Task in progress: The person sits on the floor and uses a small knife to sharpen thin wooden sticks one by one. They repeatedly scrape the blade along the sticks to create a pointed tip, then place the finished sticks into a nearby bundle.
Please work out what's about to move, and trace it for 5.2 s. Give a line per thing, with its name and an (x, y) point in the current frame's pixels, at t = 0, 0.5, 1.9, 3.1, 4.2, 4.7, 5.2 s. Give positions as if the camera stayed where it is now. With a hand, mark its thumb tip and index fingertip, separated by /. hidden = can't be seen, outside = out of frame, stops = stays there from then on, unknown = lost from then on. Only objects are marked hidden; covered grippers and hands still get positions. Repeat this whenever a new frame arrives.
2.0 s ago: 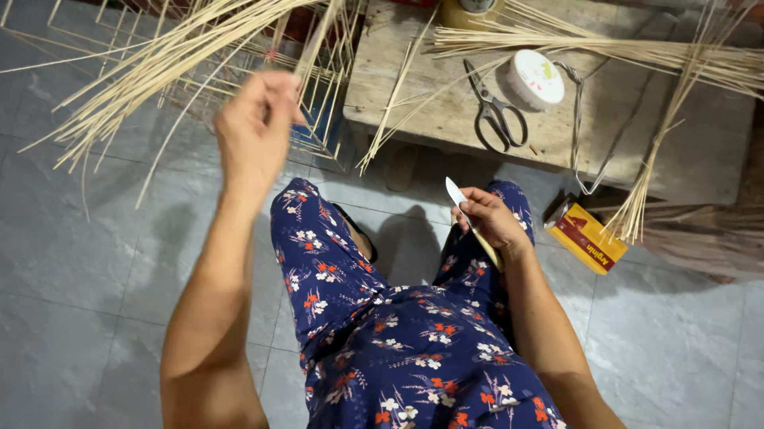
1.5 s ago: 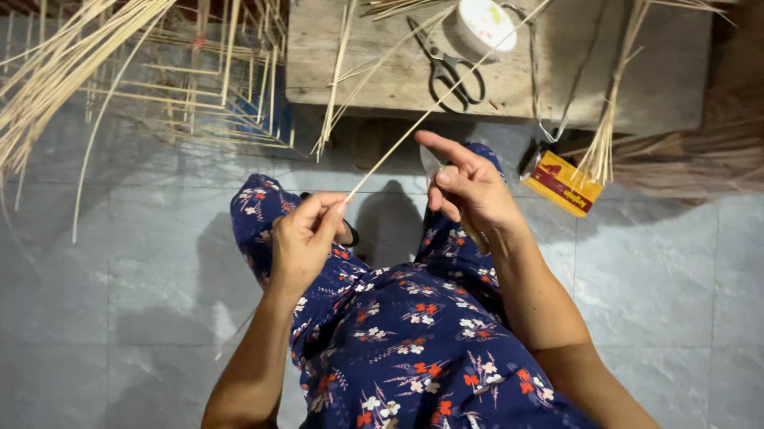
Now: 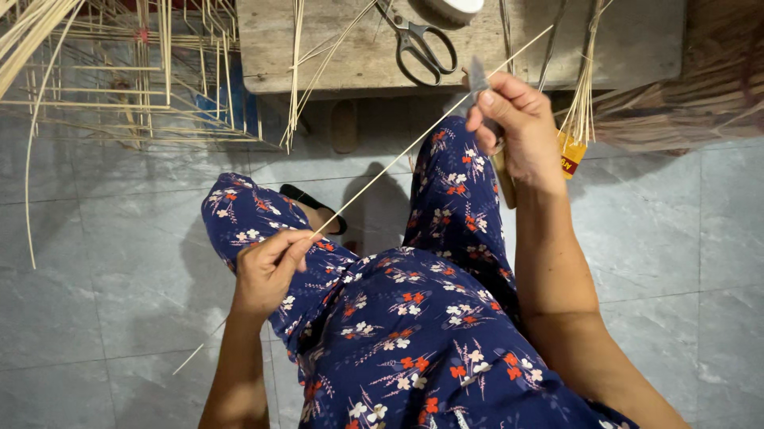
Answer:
small knife: (492, 129) (525, 110) (466, 132) (450, 140) (517, 115) (401, 175) (395, 183)
thin wooden stick: (364, 189) (330, 192) (364, 181) (370, 171) (341, 185) (360, 179) (362, 173)
left hand: (308, 240)/(315, 233) (298, 230)/(308, 225) (323, 221)/(331, 213) (327, 214)/(335, 207) (307, 221)/(314, 213) (344, 200)/(352, 191) (350, 188)/(355, 179)
right hand: (486, 91)/(475, 88) (523, 63)/(523, 30) (453, 101)/(442, 90) (437, 116)/(426, 106) (516, 68)/(508, 44) (387, 159)/(372, 150) (385, 163)/(371, 152)

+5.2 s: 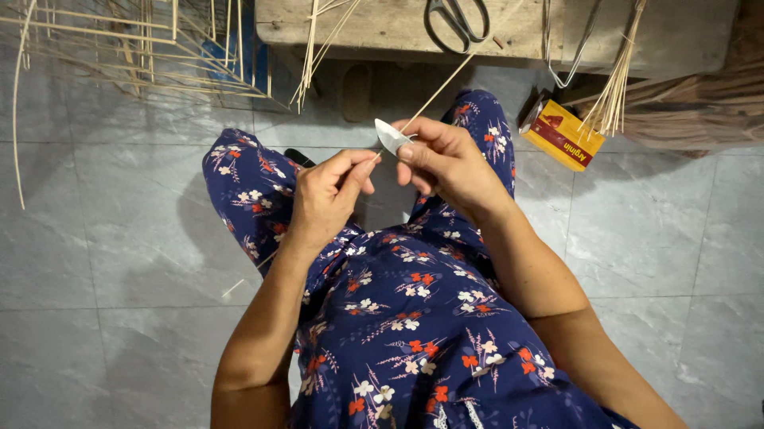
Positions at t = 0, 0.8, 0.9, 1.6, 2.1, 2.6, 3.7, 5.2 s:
small knife: (418, 162) (461, 128) (431, 149) (449, 136) (450, 134) (452, 137) (444, 142) (428, 155)
thin wooden stick: (384, 148) (390, 146) (391, 145) (394, 142) (395, 140) (400, 133) (406, 130) (410, 127)
right hand: (411, 140)/(396, 126) (443, 105)/(432, 94) (426, 123)/(413, 111) (433, 114)/(421, 104) (437, 110)/(427, 100) (432, 116)/(423, 101) (423, 121)/(412, 109) (421, 136)/(410, 118)

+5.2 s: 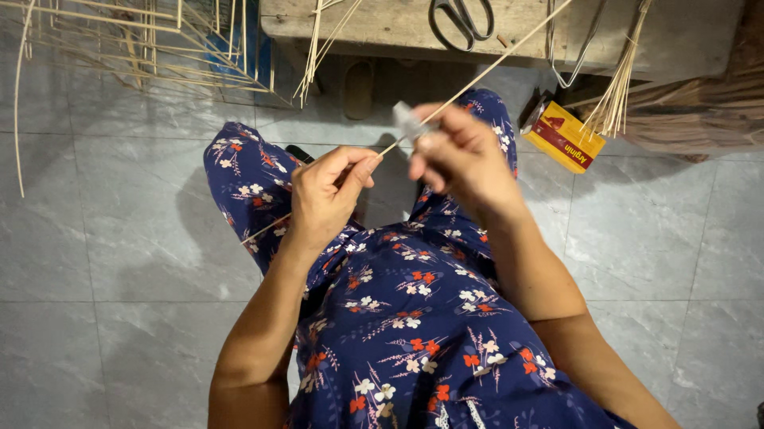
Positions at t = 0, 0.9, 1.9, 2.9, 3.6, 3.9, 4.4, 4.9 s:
small knife: (432, 155) (467, 134) (444, 147) (430, 153) (455, 140) (429, 152) (419, 167) (438, 164)
thin wooden stick: (415, 126) (416, 126) (414, 124) (415, 120) (422, 116) (433, 99) (411, 106) (426, 119)
left hand: (372, 159)/(373, 156) (365, 162)/(367, 159) (370, 158)/(373, 154) (371, 157)/(371, 153) (371, 148)/(372, 141) (378, 145)/(380, 138) (371, 144)/(371, 136) (375, 161)/(377, 159)
right hand: (426, 135)/(415, 118) (457, 107)/(445, 91) (435, 127)/(423, 113) (422, 136)/(409, 121) (441, 120)/(431, 98) (423, 134)/(410, 117) (402, 141)/(388, 123) (428, 140)/(416, 123)

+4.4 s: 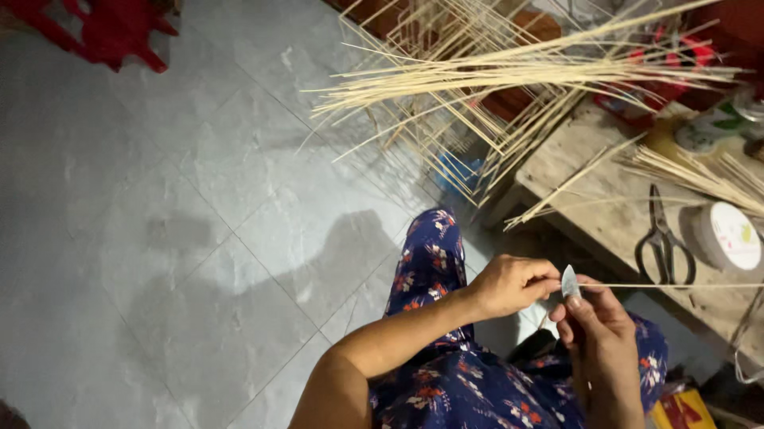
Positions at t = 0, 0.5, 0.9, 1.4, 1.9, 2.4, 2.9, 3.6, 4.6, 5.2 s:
small knife: (578, 328) (587, 339) (627, 348) (570, 335) (574, 330) (600, 332) (579, 327) (609, 336) (618, 336) (591, 329)
thin wooden stick: (609, 285) (612, 301) (612, 302) (610, 299) (619, 303) (617, 304) (612, 296) (591, 307) (574, 306) (592, 301)
left hand: (557, 286)/(557, 281) (547, 298)/(546, 298) (534, 298)/(535, 298) (542, 300)/(544, 304) (548, 302)/(548, 305) (520, 301)/(525, 304) (535, 308)/(545, 298) (498, 301)/(506, 301) (482, 301)/(490, 302) (522, 308)/(533, 300)
right hand: (578, 301)/(574, 282) (593, 315)/(589, 298) (635, 313)/(632, 304) (566, 312)/(562, 296) (573, 313)/(563, 301) (605, 315)/(594, 301) (581, 310)/(569, 297) (613, 314)/(603, 301) (624, 317)/(614, 306) (595, 311)/(585, 300)

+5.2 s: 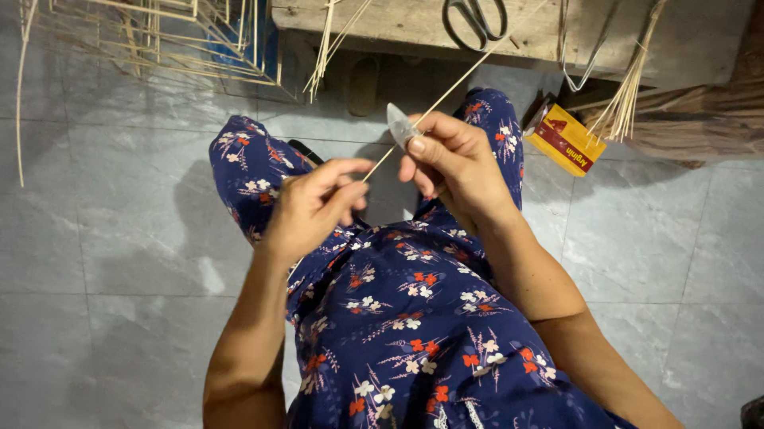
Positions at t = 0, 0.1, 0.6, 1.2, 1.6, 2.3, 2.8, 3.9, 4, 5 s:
small knife: (425, 160) (421, 165) (456, 143) (493, 125) (515, 116) (407, 154) (427, 154) (456, 70) (454, 73) (412, 62)
thin wooden stick: (409, 129) (411, 127) (429, 126) (378, 151) (266, 173) (321, 156) (387, 156) outside outside outside
left hand: (359, 186)/(366, 166) (378, 174)/(384, 158) (354, 186)/(364, 176) (304, 202)/(314, 195) (237, 213)/(247, 204) (314, 173)/(322, 162) (369, 166)/(377, 158) outside outside (426, 109)/(422, 112)
right hand: (417, 138)/(404, 133) (410, 143)/(397, 141) (451, 117)/(438, 112) (494, 95)/(481, 90) (518, 74)/(507, 65) (392, 141)/(382, 113) (398, 118)/(405, 126) (442, 35)/(435, 32) (436, 36)/(430, 39) (403, 46)/(389, 43)

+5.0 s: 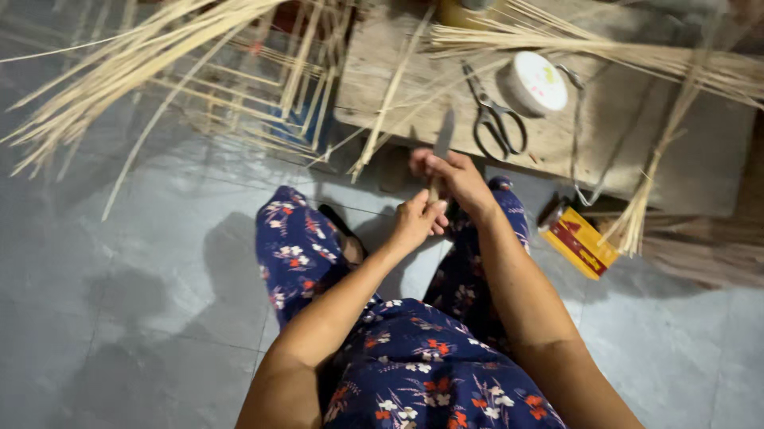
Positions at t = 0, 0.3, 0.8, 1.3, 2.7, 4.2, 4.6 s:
small knife: (438, 167) (443, 165) (446, 169) (446, 171) (457, 182) stops
thin wooden stick: (201, 66) (201, 66) (216, 92) (211, 91) (112, 133) outside (190, 132)
left hand: (446, 205)/(442, 206) (393, 176)/(394, 160) (244, 91)/(225, 76) (218, 81)/(225, 69) (5, 245)/(27, 225) outside (196, 185)/(203, 168)
right hand: (432, 155)/(420, 150) (432, 155)/(418, 147) (437, 143)/(417, 157) (435, 144)/(416, 157) (448, 154)/(434, 161) stops

